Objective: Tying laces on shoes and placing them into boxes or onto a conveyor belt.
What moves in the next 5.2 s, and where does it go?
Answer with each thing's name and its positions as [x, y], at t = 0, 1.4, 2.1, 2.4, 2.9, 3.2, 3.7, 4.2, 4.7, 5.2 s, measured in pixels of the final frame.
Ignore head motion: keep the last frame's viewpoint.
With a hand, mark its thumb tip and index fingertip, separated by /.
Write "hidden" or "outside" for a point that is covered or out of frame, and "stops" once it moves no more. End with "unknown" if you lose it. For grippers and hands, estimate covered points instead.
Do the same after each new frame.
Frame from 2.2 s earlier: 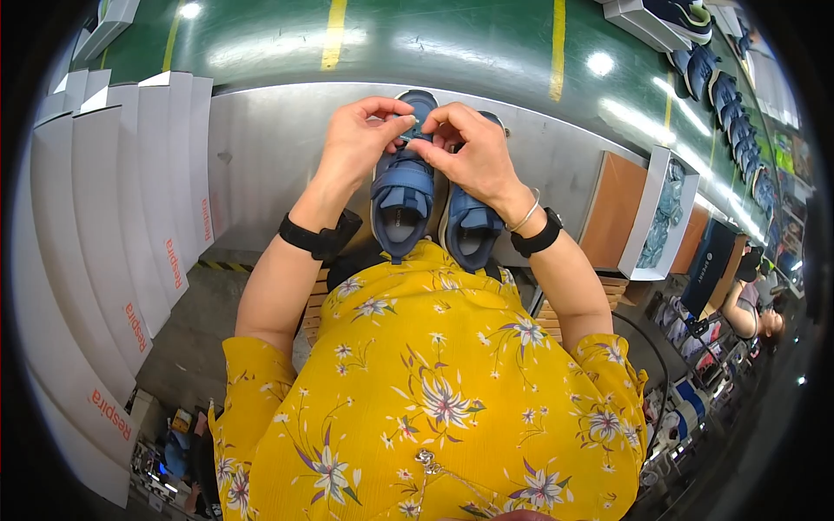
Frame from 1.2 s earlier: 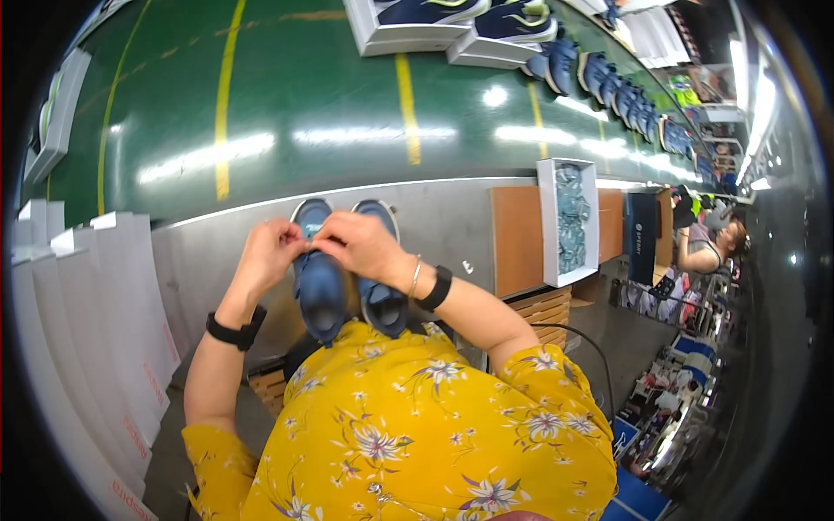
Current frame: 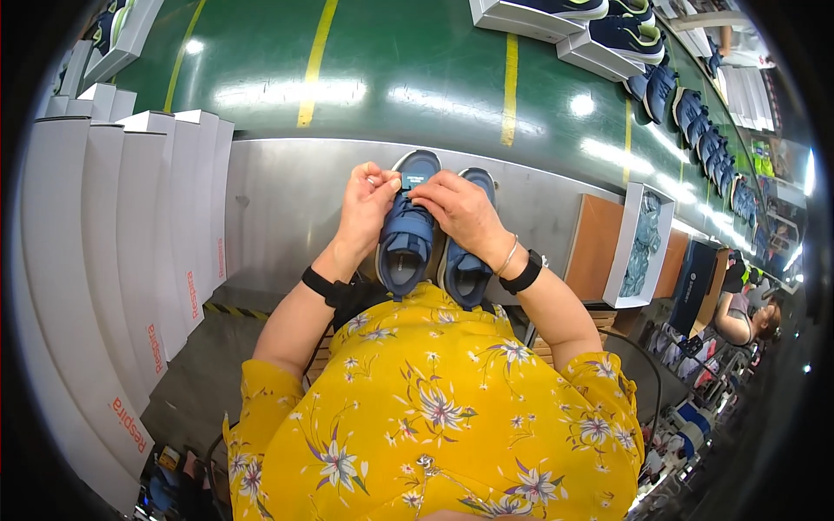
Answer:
pair of blue sneakers: [437, 232] [441, 231] [441, 231] [444, 230] [459, 219] [422, 45] outside outside stops
pair of blue sneakers: [652, 89] [652, 89] [652, 89] [652, 89] [652, 89] [652, 89] [623, 50] [662, 75] [536, 228] [479, 215]
small teal tag: [412, 182] [419, 180] [419, 180] [419, 180] [421, 168] hidden hidden hidden hidden hidden
left hand: [397, 180]/[382, 169] [387, 200]/[395, 189] [436, 237]/[429, 186] [420, 259]/[439, 227] [441, 244]/[464, 240] [378, 31]/[393, 17] outside outside [452, 190]/[457, 162] [422, 213]/[430, 182]
right hand: [421, 202]/[418, 196] [484, 195]/[483, 187] [493, 230]/[495, 208] [494, 228]/[491, 212] [513, 213]/[503, 202] [603, 118]/[609, 109] [607, 36]/[623, 35] [637, 73]/[661, 77] [516, 254]/[512, 249] [644, 233]/[652, 224]

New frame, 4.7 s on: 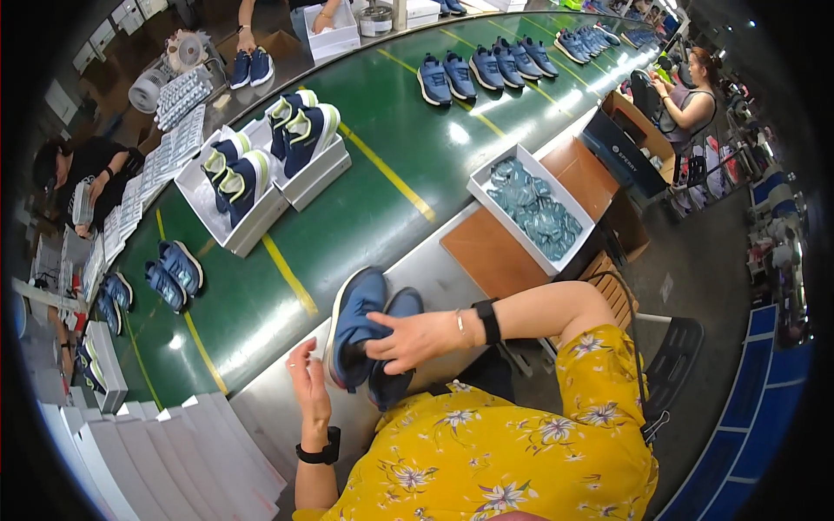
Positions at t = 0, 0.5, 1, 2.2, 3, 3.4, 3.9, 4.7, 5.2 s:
pair of blue sneakers: [374, 336] [375, 346] [378, 349] [392, 342] stops
small teal tag: hidden hidden hidden [419, 337] [407, 307] [411, 305] [413, 300] [418, 292] [419, 290]
left hand: [319, 361]/[311, 341] [341, 380]/[327, 358] [417, 402]/[410, 379] [420, 349]/[412, 333] [391, 316]/[401, 308] [395, 316]/[402, 308] [398, 315]/[406, 305] [406, 308]/[407, 303] [410, 304]/[412, 298]
right hand: [400, 356]/[393, 356] [506, 207]/[501, 195] [508, 201]/[504, 197] [432, 330]/[423, 327] [420, 308]/[410, 290] [422, 308]/[418, 291] [421, 305]/[426, 291] [425, 301]/[435, 294] [425, 296]/[438, 288]

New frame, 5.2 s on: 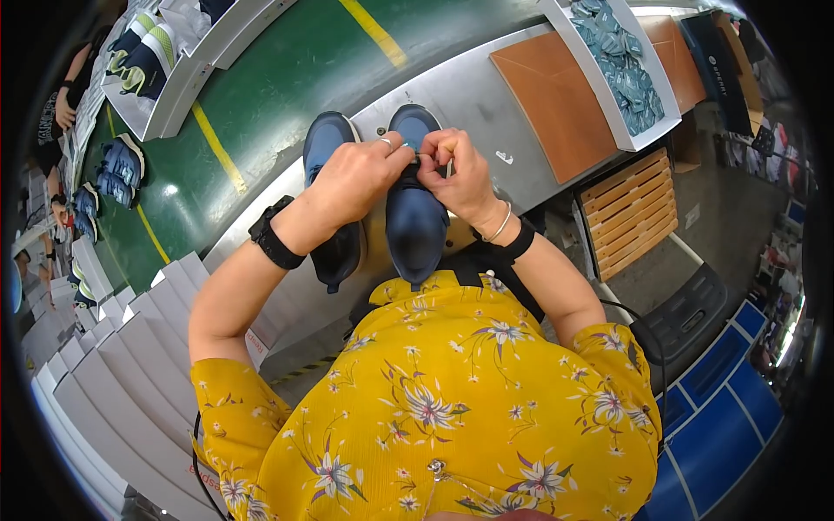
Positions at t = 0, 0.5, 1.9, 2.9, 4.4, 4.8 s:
small teal tag: [412, 150] [422, 152] [424, 140] [426, 134] [432, 140] [432, 140]
left hand: [396, 169]/[400, 162] [398, 163]/[407, 155] [409, 153]/[401, 150] [408, 148]/[405, 136] [390, 179]/[412, 159] [354, 174]/[379, 141]
right hand: [421, 159]/[441, 152] [438, 167]/[452, 166] [439, 159]/[443, 150] [433, 156]/[430, 147] [511, 119]/[507, 110] [596, 49]/[590, 29]

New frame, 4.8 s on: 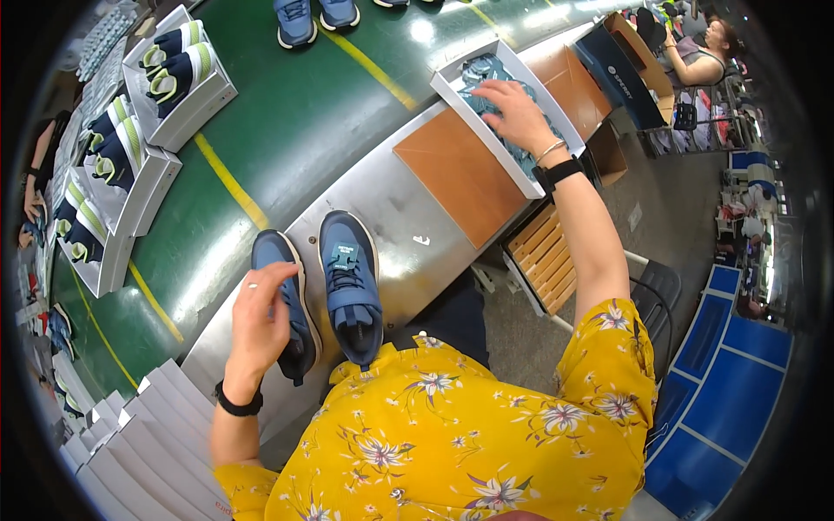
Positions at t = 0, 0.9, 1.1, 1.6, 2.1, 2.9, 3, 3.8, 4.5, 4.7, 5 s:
pair of blue sneakers: [319, 294] [319, 310] [318, 313] [318, 313] [326, 308] stops
small teal tag: hidden hidden [356, 194] [265, 335] [261, 330] [270, 320] [269, 320] [266, 314] [262, 311] stops
left hand: [283, 301]/[296, 271] [301, 353]/[274, 332] [294, 366]/[270, 342] [260, 338]/[256, 325] [261, 330]/[254, 319] [272, 316]/[268, 309] [274, 316]/[269, 309] [263, 317]/[260, 305] [259, 313]/[260, 303] [267, 319]/[264, 315] [273, 315]/[270, 316]
right hand: [487, 113]/[479, 95] [468, 104]/[461, 93] [380, 189]/[360, 186] [283, 314]/[259, 314] [275, 311]/[252, 312] [275, 306]/[259, 294] [275, 306]/[259, 294] [274, 308]/[258, 296] [273, 321]/[267, 311] stops

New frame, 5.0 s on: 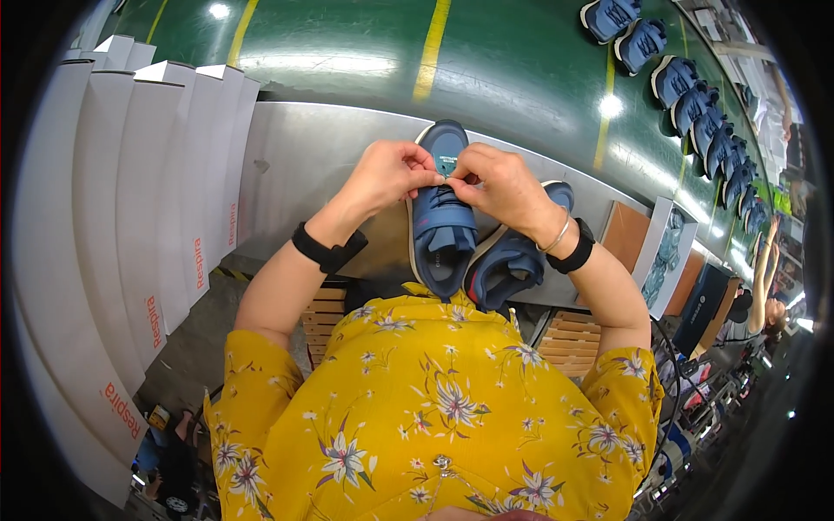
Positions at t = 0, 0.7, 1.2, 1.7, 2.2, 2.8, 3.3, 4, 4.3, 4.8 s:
pair of blue sneakers: [474, 228] [476, 228] [474, 226] [479, 226] [485, 210] [489, 199] [516, 45] [552, 51] [572, 59] [564, 40]
pair of blue sneakers: [623, 31] [623, 31] [623, 31] [623, 31] [623, 31] [623, 31] [595, 52] [755, 216] [747, 293] [688, 291]
pair of small blue sneakers: [682, 91] [682, 91] [682, 91] [682, 91] [682, 91] [682, 91] [682, 91] [682, 91] [682, 91] [666, 80]
small teal tag: [446, 165] [445, 160] [444, 160] [443, 158] [447, 158] [462, 147] hidden hidden hidden hidden
left hand: [440, 178]/[432, 174] [430, 170]/[430, 163] [426, 165]/[410, 156] [425, 180]/[433, 170] [451, 289]/[492, 291] [479, 241]/[508, 239] [526, 22]/[525, 10] [583, 23]/[574, 19] [622, 26]/[622, 26] [666, 82]/[675, 59]
right hand: [455, 185]/[462, 177] [455, 180]/[453, 171] [450, 187]/[447, 179] [449, 179]/[451, 167] [581, 219]/[580, 211] [619, 85]/[628, 78] [606, 30]/[623, 29] [755, 215]/[768, 211] [750, 292]/[759, 286] [692, 290]/[696, 279]

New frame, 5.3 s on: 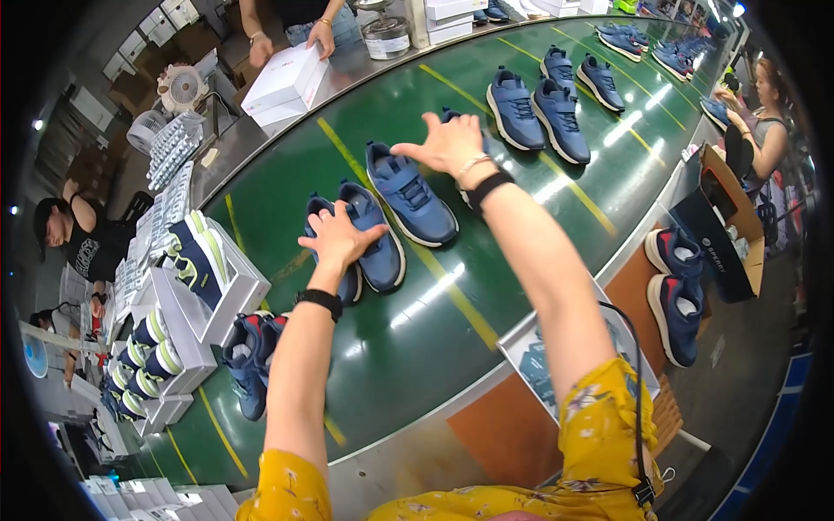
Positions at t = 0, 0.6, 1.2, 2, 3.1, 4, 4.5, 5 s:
pair of small blue sneakers: [357, 242] [341, 251] [281, 518] outside stops
pair of blue sneakers: [437, 185] [429, 198] [348, 486] [351, 500] [352, 502] outside stops
pair of blue sneakers: [538, 115] [538, 115] [538, 115] [538, 115] [439, 284] [452, 492] [466, 517] [466, 517]
left hand: [383, 233]/[338, 207] [363, 258]/[327, 235] outside outside outside/[351, 508] outside/[465, 507] outside/[465, 520] [467, 493]/[477, 480]
right hand: [396, 154]/[431, 126] [428, 169]/[437, 163] [385, 501]/[383, 494] [489, 188]/[493, 149] [480, 307]/[443, 291] [612, 357]/[617, 341] [613, 340]/[619, 321] [619, 330]/[617, 323]

